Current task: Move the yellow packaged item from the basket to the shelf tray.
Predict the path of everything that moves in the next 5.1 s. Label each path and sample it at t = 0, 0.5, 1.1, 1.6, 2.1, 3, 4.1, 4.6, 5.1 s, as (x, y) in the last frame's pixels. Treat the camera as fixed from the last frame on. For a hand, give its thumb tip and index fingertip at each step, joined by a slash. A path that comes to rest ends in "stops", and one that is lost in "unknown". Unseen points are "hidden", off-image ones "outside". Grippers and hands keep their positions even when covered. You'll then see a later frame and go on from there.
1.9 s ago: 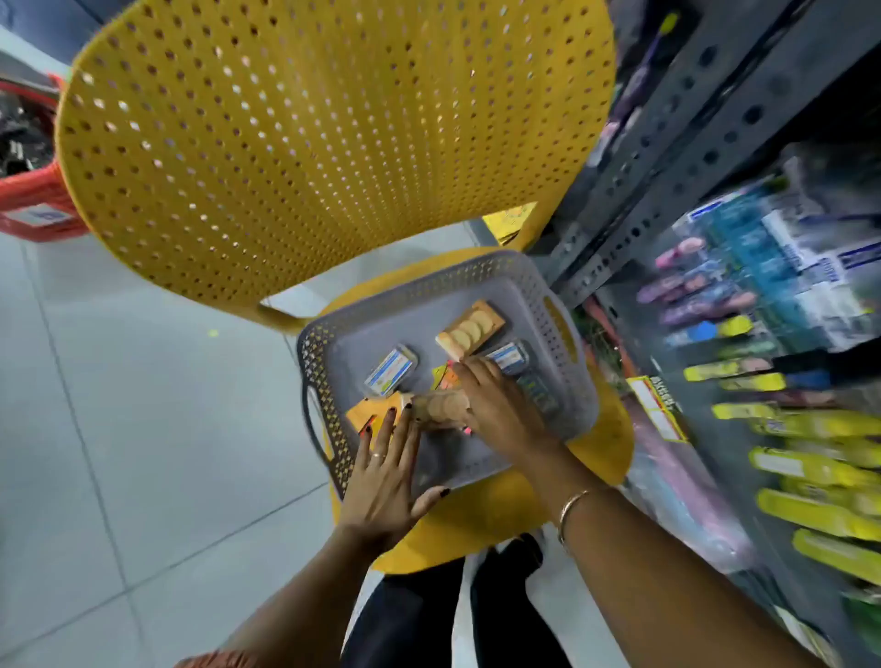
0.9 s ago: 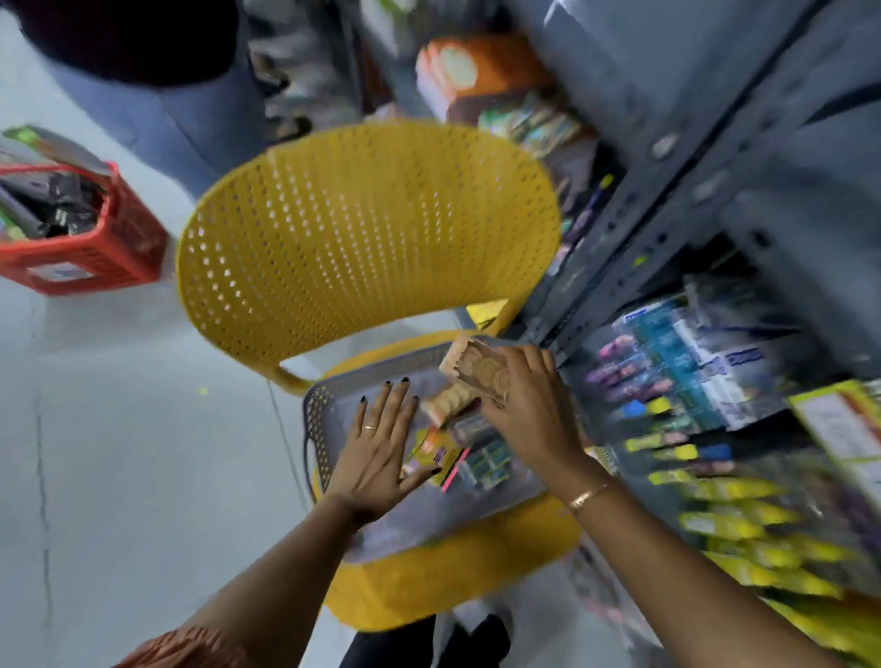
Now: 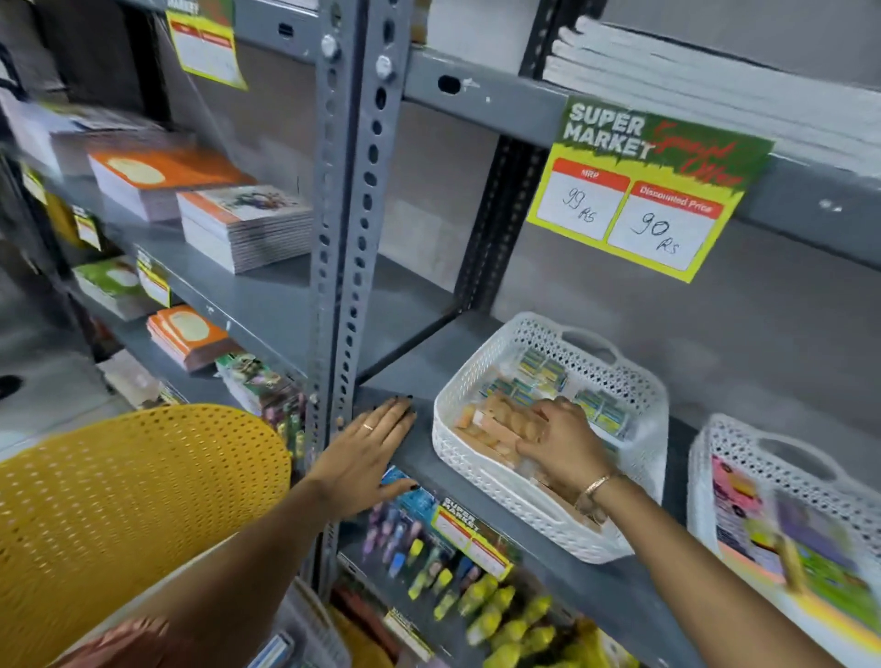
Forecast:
tan-yellow pack with round pieces: (238, 645) (238, 645) (238, 645) (238, 645) (230, 654) (244, 548) (574, 468) (570, 472) (584, 479)
left hand: (421, 474)/(401, 422) (427, 476)/(421, 411) (409, 475)/(402, 416) outside outside outside/(211, 667) (426, 480)/(406, 428) (428, 480)/(418, 412) (325, 582)/(302, 526)
right hand: (512, 443)/(526, 415) (494, 448)/(495, 400) (407, 399)/(406, 368) (272, 604)/(260, 584) (259, 627)/(230, 615) (243, 567)/(253, 528) (575, 495)/(588, 469) (573, 508)/(569, 443) (440, 450)/(431, 425)

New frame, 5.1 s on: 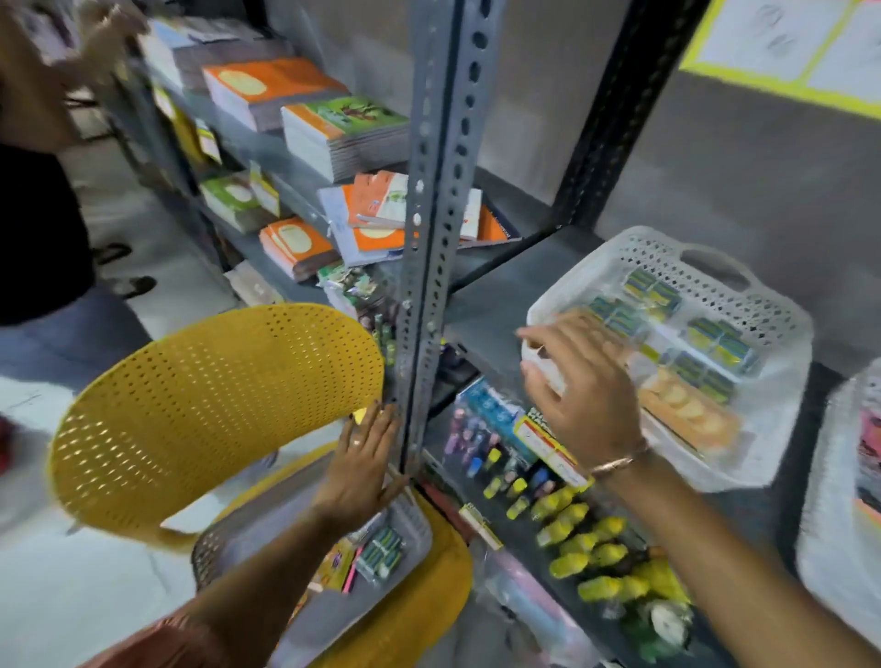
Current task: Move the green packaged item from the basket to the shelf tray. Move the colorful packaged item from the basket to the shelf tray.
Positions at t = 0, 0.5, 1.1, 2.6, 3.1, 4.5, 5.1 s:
green striped clear pack: (380, 554) (380, 554) (376, 564) (670, 283) (696, 362) hidden hidden
left hand: (414, 466)/(394, 418) (356, 646)/(333, 588) (346, 657)/(326, 599) (495, 401)/(482, 338) (519, 388)/(497, 337) (312, 622)/(288, 575) outside/(285, 629)
right hand: (535, 354)/(526, 330) (397, 554)/(383, 543) (391, 547)/(361, 536) (658, 307)/(673, 281) (687, 385)/(705, 359) (336, 500)/(317, 480) (362, 556)/(347, 552)

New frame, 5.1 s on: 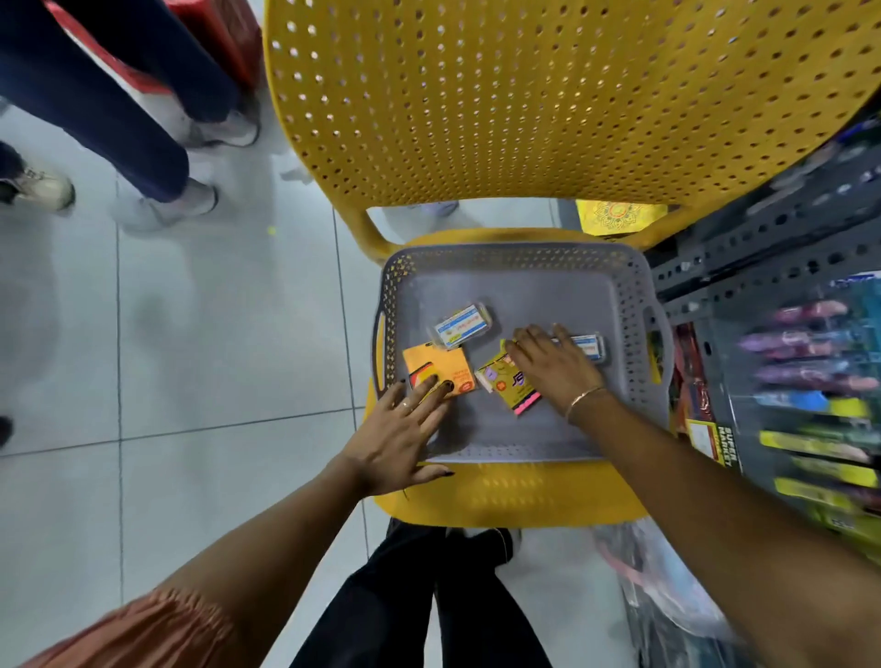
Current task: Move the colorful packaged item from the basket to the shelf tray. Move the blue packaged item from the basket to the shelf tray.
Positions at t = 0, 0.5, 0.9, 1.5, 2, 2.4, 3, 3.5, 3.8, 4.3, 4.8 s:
colorful yellow and pink notes pack: (511, 381) (505, 355) outside hidden hidden hidden hidden hidden hidden hidden hidden
small clear box with blue label: (585, 347) (585, 347) (585, 347) (585, 347) (585, 347) (585, 347) (585, 347) (585, 347) (585, 347) (585, 347) (560, 347)
left hand: (454, 463)/(441, 401) (455, 463)/(443, 398) (621, 421)/(607, 302) unknown
right hand: (552, 389)/(533, 371) (545, 365)/(516, 307) outside unknown

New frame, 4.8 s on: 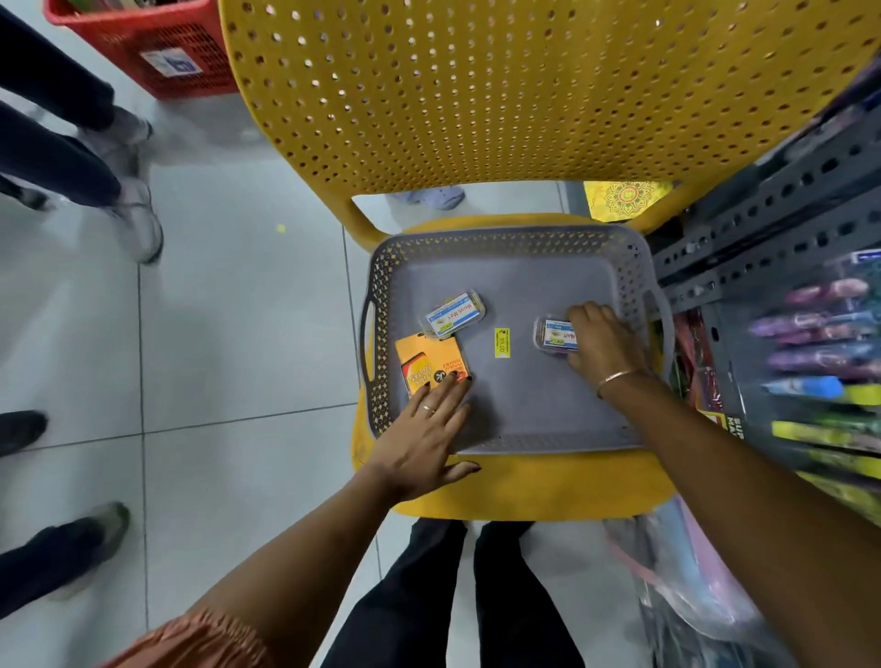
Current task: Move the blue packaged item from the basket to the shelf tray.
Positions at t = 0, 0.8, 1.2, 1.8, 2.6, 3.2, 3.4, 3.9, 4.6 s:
left hand: (482, 458)/(465, 397) outside unknown

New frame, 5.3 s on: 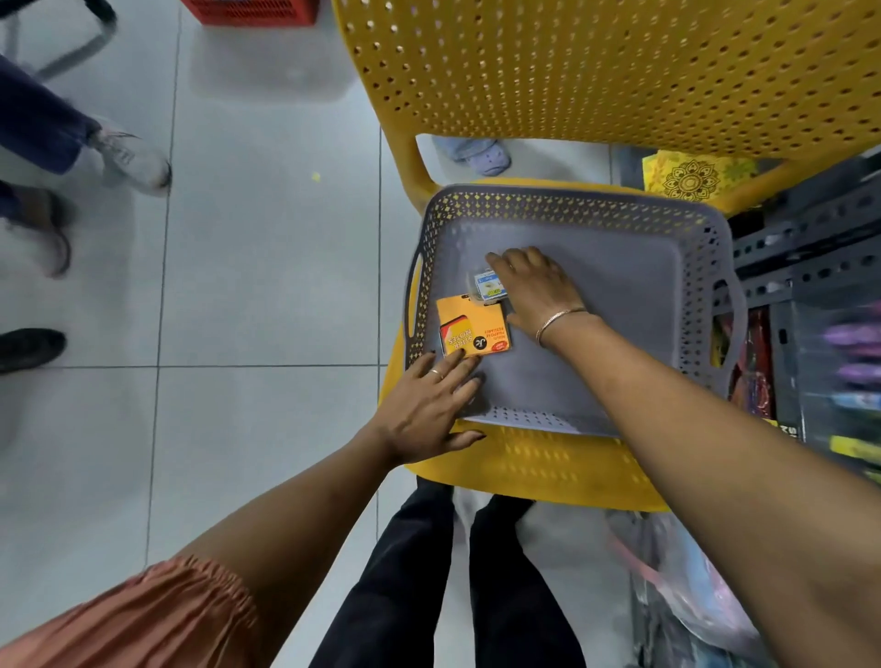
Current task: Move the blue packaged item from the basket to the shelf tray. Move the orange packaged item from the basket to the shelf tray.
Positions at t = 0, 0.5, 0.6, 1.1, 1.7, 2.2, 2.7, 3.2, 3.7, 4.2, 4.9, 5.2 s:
small clear box with blue label: (490, 285) (530, 275) (561, 259) hidden hidden hidden hidden hidden hidden hidden hidden hidden
left hand: (483, 428)/(469, 376) (482, 432)/(472, 372) (481, 439)/(473, 372) outside unknown
right hand: (514, 299)/(495, 247) (535, 304)/(550, 254) (553, 300)/(580, 243) unknown

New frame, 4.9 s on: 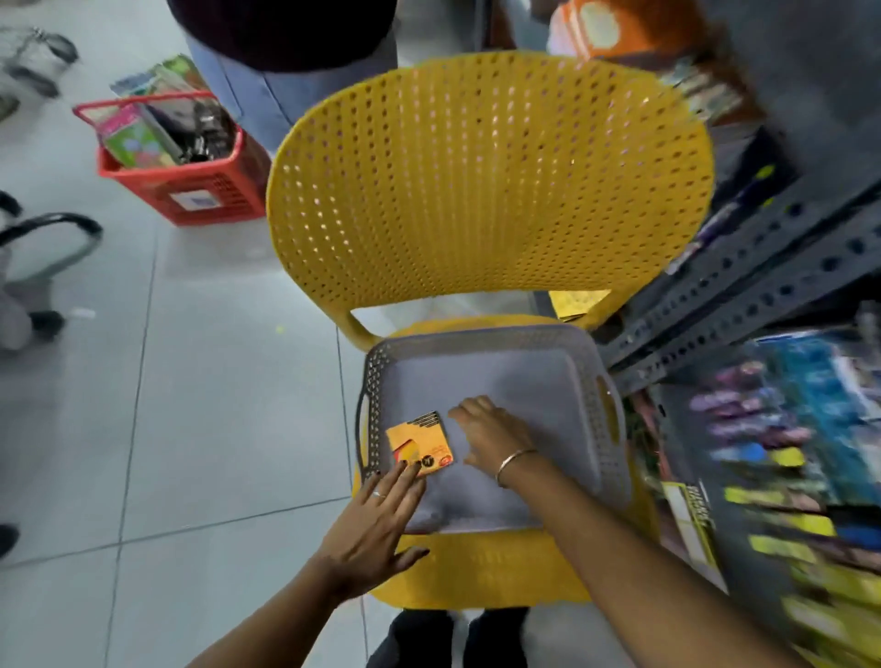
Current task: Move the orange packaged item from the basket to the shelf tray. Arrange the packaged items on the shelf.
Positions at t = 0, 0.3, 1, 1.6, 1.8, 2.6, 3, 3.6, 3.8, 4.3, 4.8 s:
orange notes pack: (420, 443) (411, 446) (466, 399) hidden hidden hidden hidden hidden hidden hidden hidden
left hand: (430, 551)/(415, 492) (426, 523)/(408, 496) (433, 523)/(415, 476) outside/(784, 291) unknown
right hand: (463, 450)/(450, 408) (426, 466)/(412, 412) (479, 426)/(490, 370) unknown

